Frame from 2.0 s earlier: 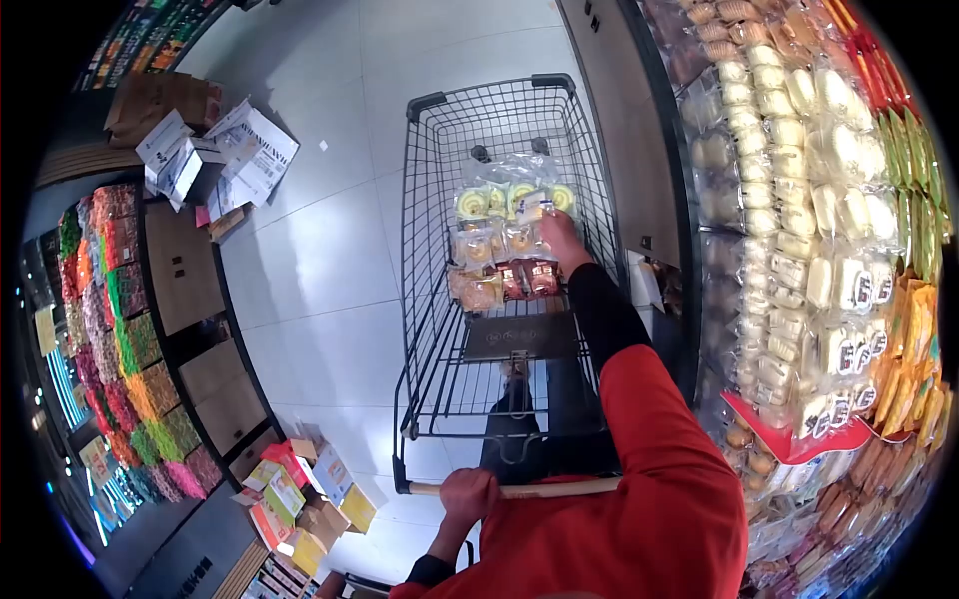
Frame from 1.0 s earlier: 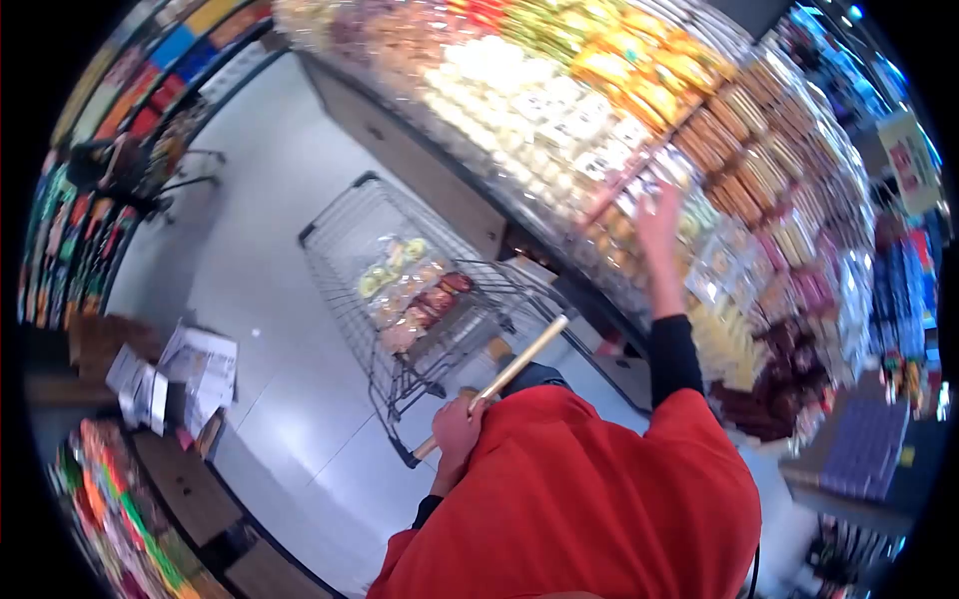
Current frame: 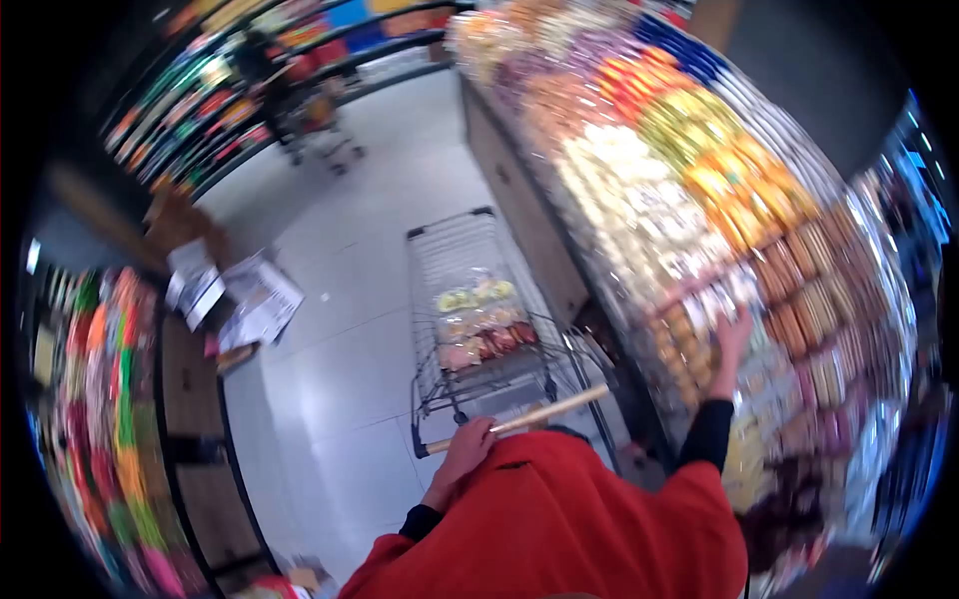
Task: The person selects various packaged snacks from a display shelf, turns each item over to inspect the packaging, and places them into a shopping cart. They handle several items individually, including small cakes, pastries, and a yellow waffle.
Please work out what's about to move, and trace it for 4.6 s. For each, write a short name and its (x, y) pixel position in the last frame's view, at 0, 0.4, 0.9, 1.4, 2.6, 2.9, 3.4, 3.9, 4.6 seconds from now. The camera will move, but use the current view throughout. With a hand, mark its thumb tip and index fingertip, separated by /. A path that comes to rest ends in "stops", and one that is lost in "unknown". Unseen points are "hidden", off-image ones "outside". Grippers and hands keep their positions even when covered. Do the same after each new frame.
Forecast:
white cake in blue-printed wrapper: (740, 291) (744, 285) (744, 284) (679, 291) (481, 389) (496, 380) (489, 402) (485, 382) (483, 388)
left hand: (493, 433)/(493, 423) (492, 433)/(495, 421) (481, 428)/(483, 413) (503, 403)/(504, 383) (449, 412)/(441, 385) (466, 410)/(454, 384) (464, 420)/(461, 404) (466, 409)/(455, 390) (460, 406)/(457, 393)
right hand: (719, 312)/(738, 305) (728, 301)/(743, 299) (754, 290)/(763, 293) (703, 301)/(712, 285) (515, 377)/(506, 366) (526, 386)/(519, 361) (520, 392)/(512, 390) (511, 380)/(507, 345) (510, 383)/(505, 350)

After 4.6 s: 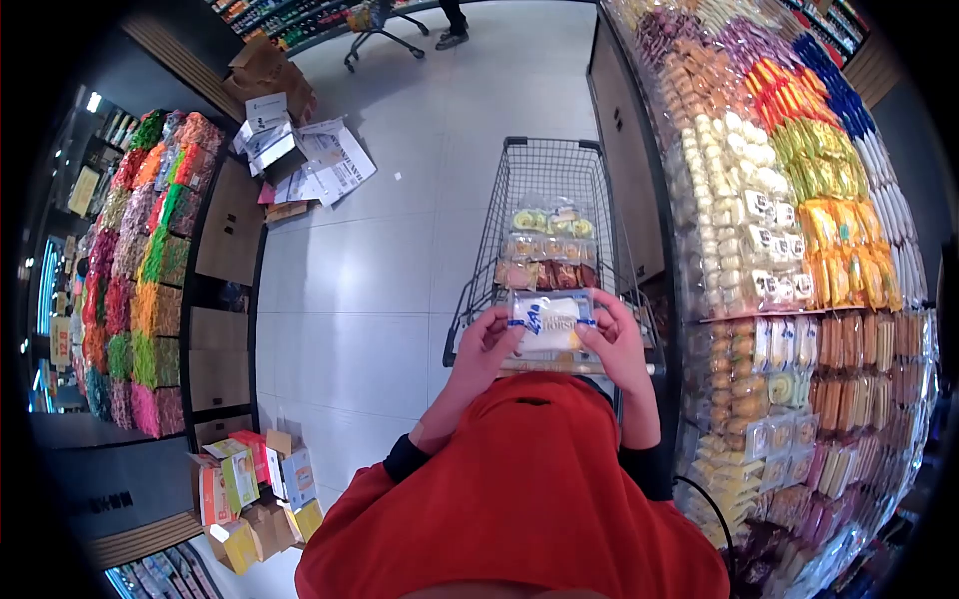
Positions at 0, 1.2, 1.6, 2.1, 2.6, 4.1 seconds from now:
white cake in blue-printed wrapper: (550, 322) (584, 306) (634, 283) (590, 255) (560, 229) (563, 227)
left hand: (519, 331)/(520, 317) (514, 347)/(519, 337) (514, 362)/(516, 350) (535, 362)/(522, 360) (539, 370)/(528, 359) (553, 333)/(560, 327)
right hand: (579, 329)/(586, 292) (613, 318)/(612, 307) (643, 286)/(644, 282) (597, 250)/(598, 250) (571, 236)/(578, 237) (797, 367)/(801, 370)

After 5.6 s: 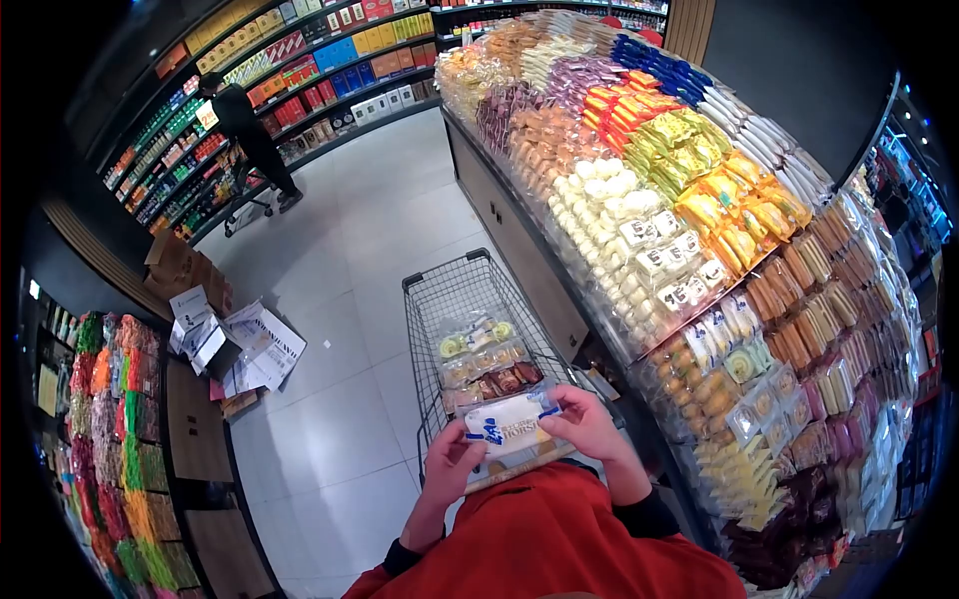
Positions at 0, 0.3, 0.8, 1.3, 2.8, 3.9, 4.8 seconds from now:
wire shopping cart: (479, 352) (479, 352) (479, 352) (479, 352) (479, 352) (483, 374) (478, 372)
white cake in blue-printed wrapper: (509, 424) (517, 436) (512, 438) (515, 420) (507, 435) (529, 380) (488, 354)
left hand: (478, 445)/(481, 424) (489, 451)/(495, 433) (480, 452)/(492, 446) (491, 435)/(484, 413) (487, 450)/(489, 431) (490, 480)/(479, 484) (486, 482)/(476, 485)
right hand: (543, 423)/(538, 405) (558, 435)/(542, 427) (558, 440)/(541, 437) (541, 420)/(535, 393) (537, 435)/(530, 419) (536, 380)/(539, 378) (495, 361)/(502, 354)

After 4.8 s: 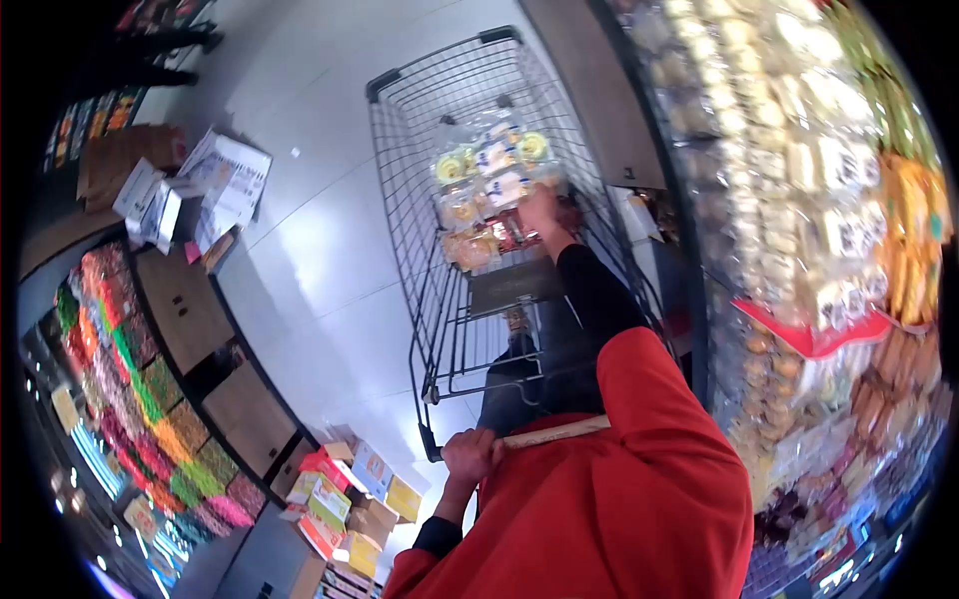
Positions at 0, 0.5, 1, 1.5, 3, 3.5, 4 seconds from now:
wire shopping cart: (494, 228) (513, 226) (504, 230) (497, 203) stops
white cake in blue-printed wrapper: (860, 352) (860, 352) (858, 347) (865, 399) outside outside outside
left hand: (500, 440)/(489, 445) (502, 438)/(497, 434) (508, 439)/(511, 426) (480, 421)/(483, 408) (449, 511)/(438, 486) (452, 522)/(442, 537) (473, 495)/(457, 464)
right hand: (520, 202)/(530, 190) (789, 367)/(793, 349) (846, 354)/(854, 369) (872, 396)/(868, 398) (521, 537)/(515, 514) (535, 552)/(508, 561) (541, 492)/(551, 453)

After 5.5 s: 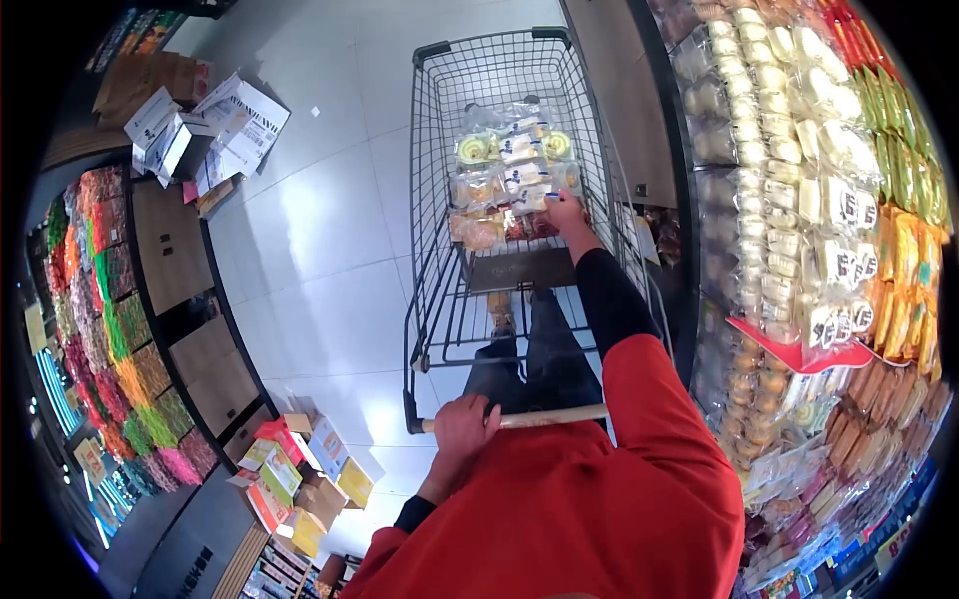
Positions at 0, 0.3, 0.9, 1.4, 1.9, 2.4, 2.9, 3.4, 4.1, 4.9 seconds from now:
wire shopping cart: (512, 213) (517, 203) (518, 173) (517, 158) (509, 154) (489, 145) stops
white cake in blue-printed wrapper: (533, 199) (521, 164) stops
square white pastry in clear wrapper with black label: (823, 325) (823, 325) (823, 325) (823, 325) (847, 329) (450, 388) (338, 408) (383, 391) (398, 415) (419, 384)
left hand: (498, 409)/(483, 407) (490, 404)/(479, 409) (478, 361)/(467, 374) (479, 329)/(466, 341) (484, 337)/(475, 333) (408, 405)/(420, 333) (334, 463)/(290, 408) (375, 460)/(329, 396) (394, 446)/(344, 443) (408, 446)/(348, 377)
right hand: (544, 197)/(548, 192) (541, 215)/(568, 198) (760, 245)/(764, 222) (816, 286)/(861, 282) (842, 324)/(889, 322) (492, 508)/(458, 508) (383, 496)/(355, 373) (418, 445)/(397, 377) (464, 461)/(428, 466) (455, 428)/(451, 342)

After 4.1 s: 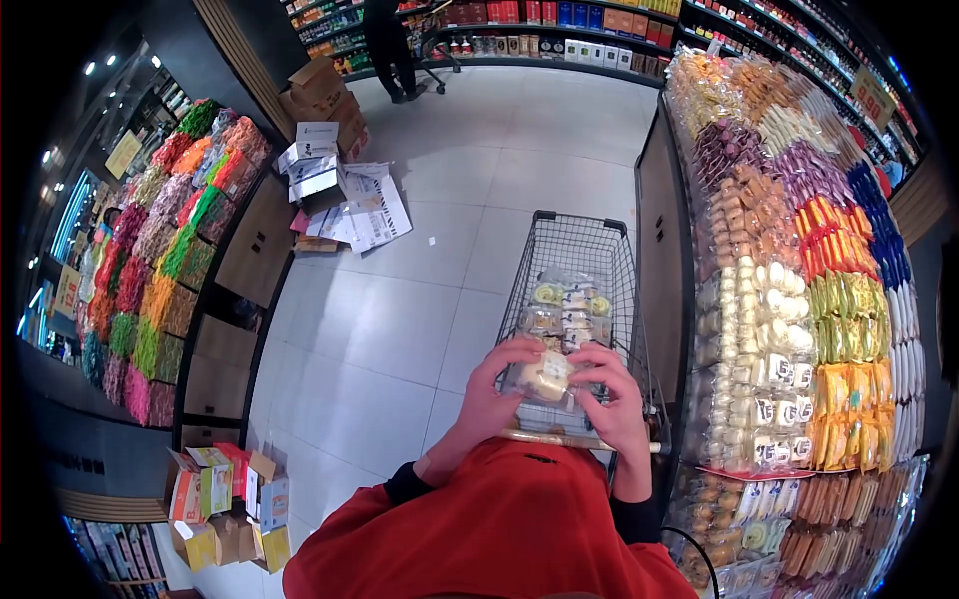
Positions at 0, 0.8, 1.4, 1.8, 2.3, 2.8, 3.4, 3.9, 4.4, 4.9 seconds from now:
square white pastry in clear wrapper with black label: (545, 376) (552, 373) (547, 382) (549, 374) (541, 367) (555, 408) (547, 399) (592, 344) (561, 352) (567, 330)
left hand: (536, 390)/(537, 360) (540, 395)/(528, 352) (527, 395)/(526, 376) (528, 395)/(526, 357) (520, 386)/(514, 349) (531, 411)/(538, 388) (527, 403)/(529, 386) (542, 431)/(543, 420) (539, 432)/(537, 421) (537, 410)/(529, 412)
right hand: (577, 394)/(571, 379) (577, 380)/(584, 349) (574, 398)/(572, 373) (571, 394)/(575, 361) (556, 396)/(569, 353) (567, 426)/(573, 385) (549, 413)/(567, 383) (591, 342)/(600, 346) (561, 350)/(571, 351) (633, 302)/(633, 294)

